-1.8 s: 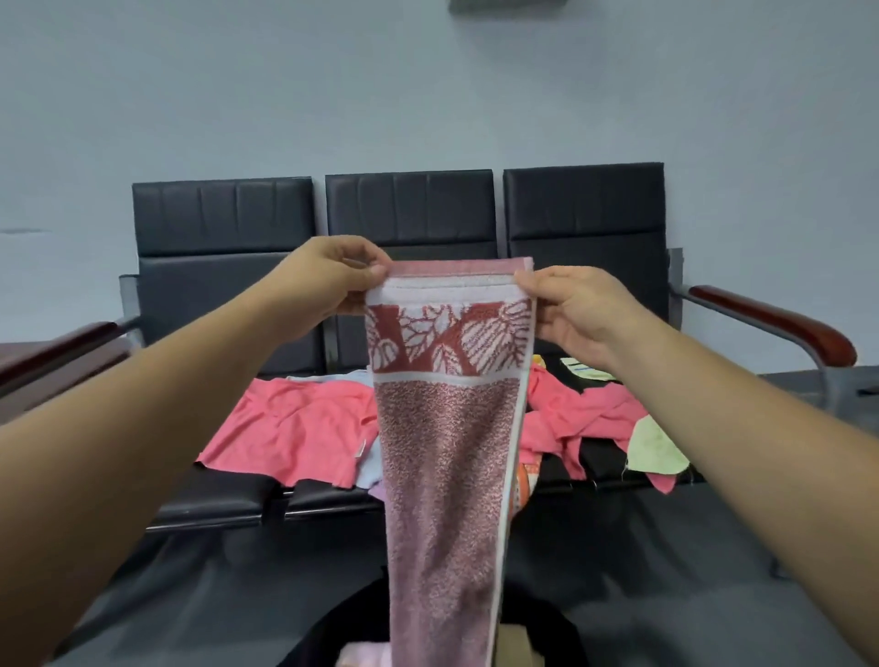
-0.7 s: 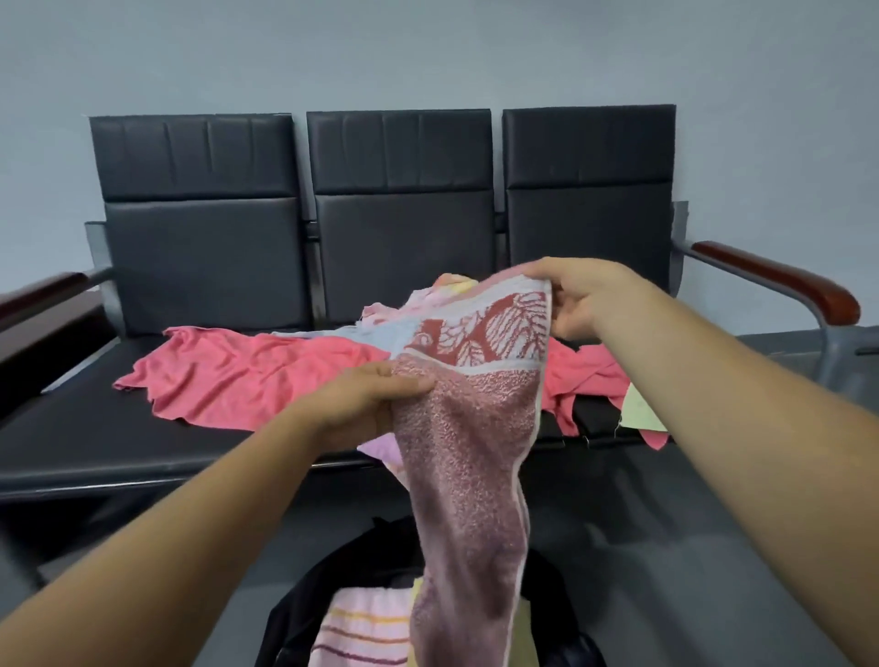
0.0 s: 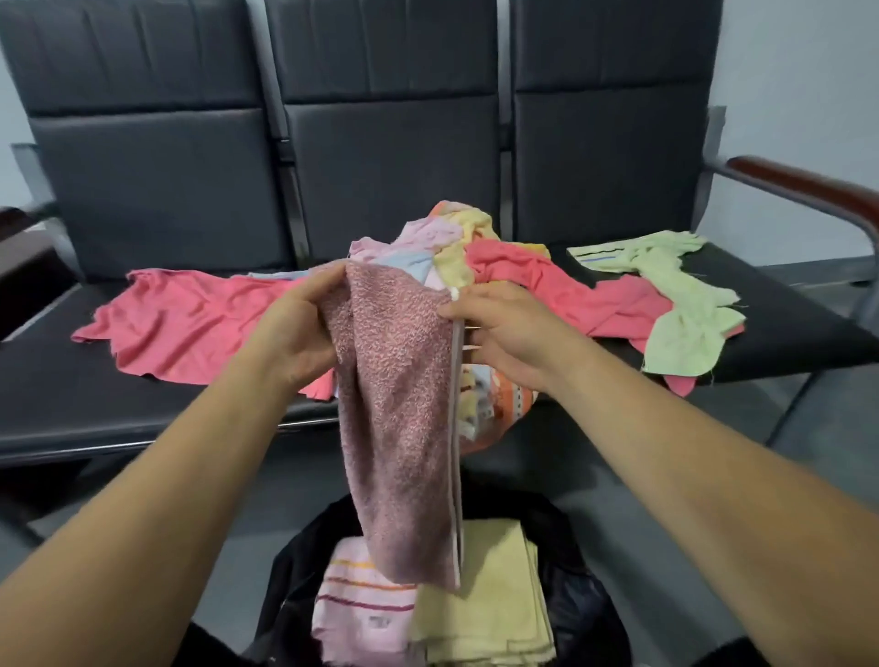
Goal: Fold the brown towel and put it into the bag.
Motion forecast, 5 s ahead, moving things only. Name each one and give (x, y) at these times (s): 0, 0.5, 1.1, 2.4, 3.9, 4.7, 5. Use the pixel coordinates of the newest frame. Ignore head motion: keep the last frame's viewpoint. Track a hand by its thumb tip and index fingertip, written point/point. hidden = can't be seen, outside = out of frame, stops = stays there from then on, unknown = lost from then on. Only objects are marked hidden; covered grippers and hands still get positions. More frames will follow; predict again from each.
reddish-brown speckled towel: (404, 399) (430, 372) (422, 374) (415, 362) (417, 413) (448, 403) (436, 388)
left hand: (377, 270)/(387, 266) (386, 292)/(411, 294) (366, 295)/(389, 292) (348, 284)/(353, 273) (365, 303)/(351, 301) (382, 314)/(372, 312) (396, 356)/(391, 309)
right hand: (438, 315)/(434, 319) (466, 272)/(445, 275) (482, 266)/(459, 264) (496, 269)/(499, 267) (470, 305)/(477, 256) (476, 301)/(469, 284) (479, 343)/(462, 304)

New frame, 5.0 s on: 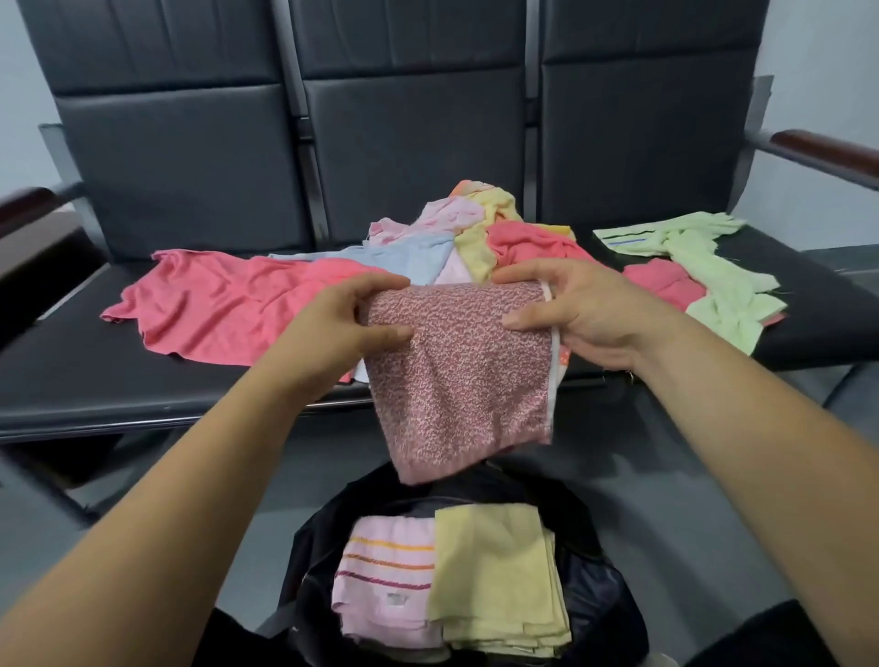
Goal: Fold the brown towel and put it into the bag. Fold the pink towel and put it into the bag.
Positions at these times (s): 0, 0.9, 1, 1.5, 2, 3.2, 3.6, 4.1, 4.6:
reddish-brown speckled towel: (461, 374) (463, 353) (463, 351) (420, 353) (378, 505) (389, 567) (374, 562) stops
plain pale pink towel: (453, 271) (453, 271) (453, 271) (453, 271) (453, 271) (453, 271) (453, 271) (453, 271) (458, 303)
left hand: (418, 340)/(414, 291) (413, 338)/(403, 312) (408, 328)/(393, 315) (341, 280)/(346, 279) (343, 498)/(331, 433) (371, 611)/(357, 537) (385, 459)/(381, 461) (445, 351)/(437, 311) (436, 339)/(429, 341)
right hand: (504, 327)/(487, 287) (488, 324)/(493, 274) (491, 312)/(496, 279) (460, 289)/(442, 297) (403, 485)/(428, 462) (412, 588)/(427, 546) (426, 471)/(442, 468) (523, 337)/(528, 333) (479, 342)/(485, 346)

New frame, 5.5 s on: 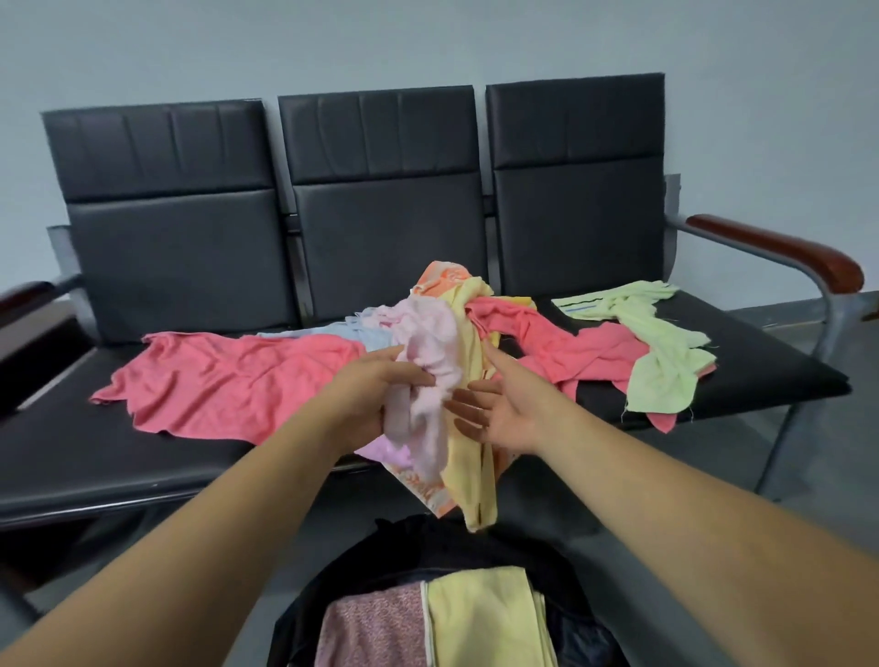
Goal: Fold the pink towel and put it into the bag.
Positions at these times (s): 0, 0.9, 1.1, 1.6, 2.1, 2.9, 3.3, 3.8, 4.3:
plain pale pink towel: (423, 378) (430, 402) (434, 467) (412, 571) (427, 502) (447, 535) (440, 544) (445, 581) (446, 556)
left hand: (426, 387)/(435, 374) (355, 203)/(366, 178) (420, 266)/(433, 274) (408, 306)/(423, 292) (404, 356)/(375, 368) (306, 379)/(301, 392) (329, 351)/(339, 346) (413, 366)/(405, 378) (379, 470)/(367, 470)
right hand: (474, 337)/(454, 387) (444, 190)/(446, 153) (459, 211)/(452, 175) (397, 336)/(383, 319) (443, 273)/(456, 287) (576, 342)/(578, 348) (550, 322)/(540, 317) (446, 374)/(439, 380) (449, 339)/(466, 361)

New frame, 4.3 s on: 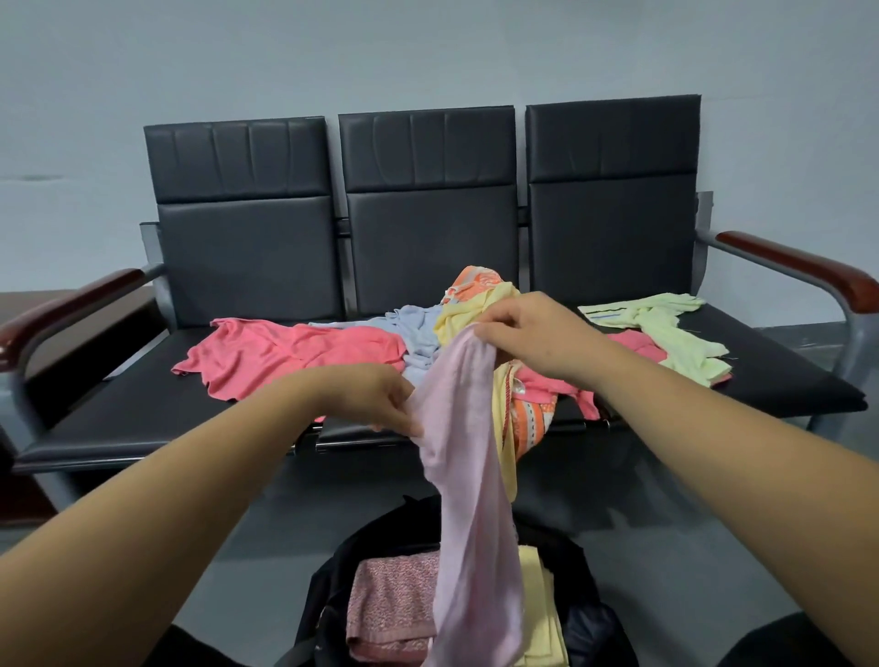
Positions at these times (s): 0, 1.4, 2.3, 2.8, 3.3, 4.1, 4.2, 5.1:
plain pale pink towel: (471, 502) (473, 419) (489, 440) (468, 415) (469, 424) (457, 411) (454, 409) (465, 400)
left hand: (421, 428)/(412, 429) (436, 281)/(433, 295) (491, 421)/(486, 421) (458, 350)/(479, 353) (469, 391)/(477, 391) (420, 354)/(433, 363) (413, 349)/(427, 358) (409, 339)/(421, 352)
right hand: (483, 327)/(496, 346) (503, 313)/(487, 299) (497, 322)/(485, 318) (484, 343)/(464, 372) (475, 332)/(470, 337) (474, 358)/(468, 359) (480, 352)/(482, 368) (499, 324)/(479, 327)

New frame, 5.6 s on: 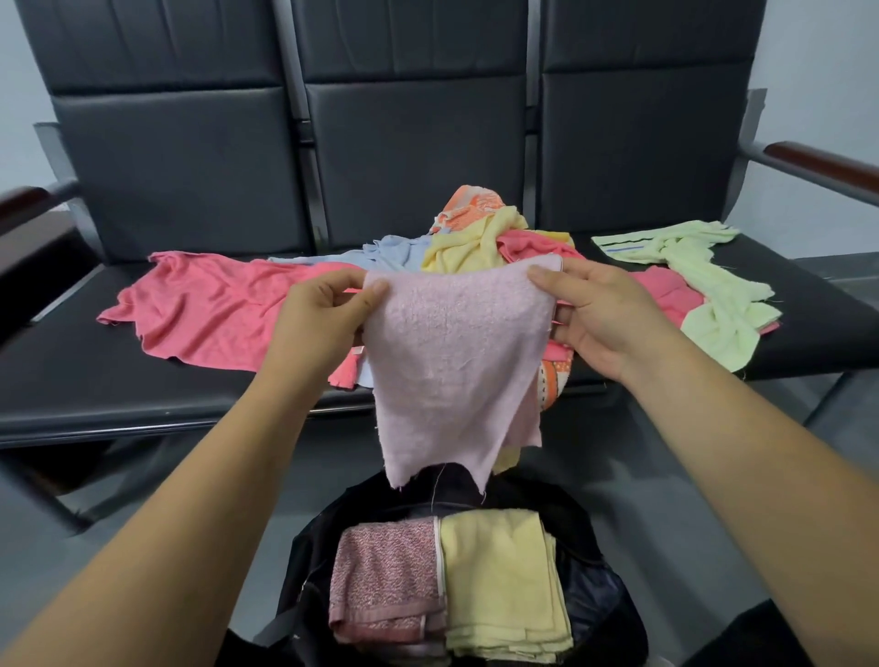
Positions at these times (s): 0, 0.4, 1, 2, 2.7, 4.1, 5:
plain pale pink towel: (456, 369) (466, 385) (458, 343) (459, 377) (461, 370) (468, 382) (505, 561)
left hand: (384, 282)/(391, 293) (396, 296)/(397, 297) (376, 263)/(377, 234) (422, 325)/(416, 320) (419, 321)/(415, 316) (416, 331)/(414, 322) (466, 503)/(454, 509)
right hand: (528, 277)/(517, 271) (530, 289)/(525, 282) (541, 247)/(536, 231) (499, 326)/(494, 317) (502, 327)/(503, 318) (514, 350)/(512, 316) (543, 519)/(544, 520)

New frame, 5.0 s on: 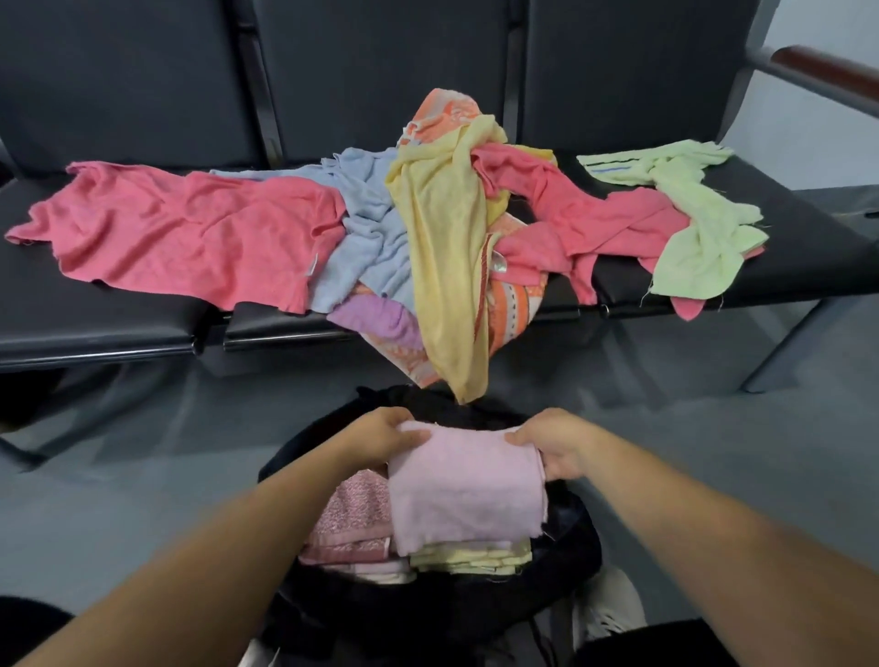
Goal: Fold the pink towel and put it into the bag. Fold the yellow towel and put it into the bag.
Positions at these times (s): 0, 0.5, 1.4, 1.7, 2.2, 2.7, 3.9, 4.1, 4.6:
yellow towel with red stripes: (448, 248) (448, 248) (448, 248) (446, 246) (447, 227) (384, 251) (295, 300) (345, 383) (309, 420)
left hand: (428, 432)/(416, 438) (423, 480)/(403, 482) (391, 299)/(391, 308) (418, 275)/(401, 297) (405, 212)/(409, 221) (364, 62)/(376, 81) outside (198, 152)/(215, 177) (313, 179)/(309, 189)
right hand: (507, 446)/(509, 448) (489, 474)/(500, 481) (487, 280)/(486, 282) (469, 305)/(472, 303) (498, 224)/(506, 237) (440, 186)/(417, 142) outside (378, 31)/(382, 64) (335, 123)/(409, 176)

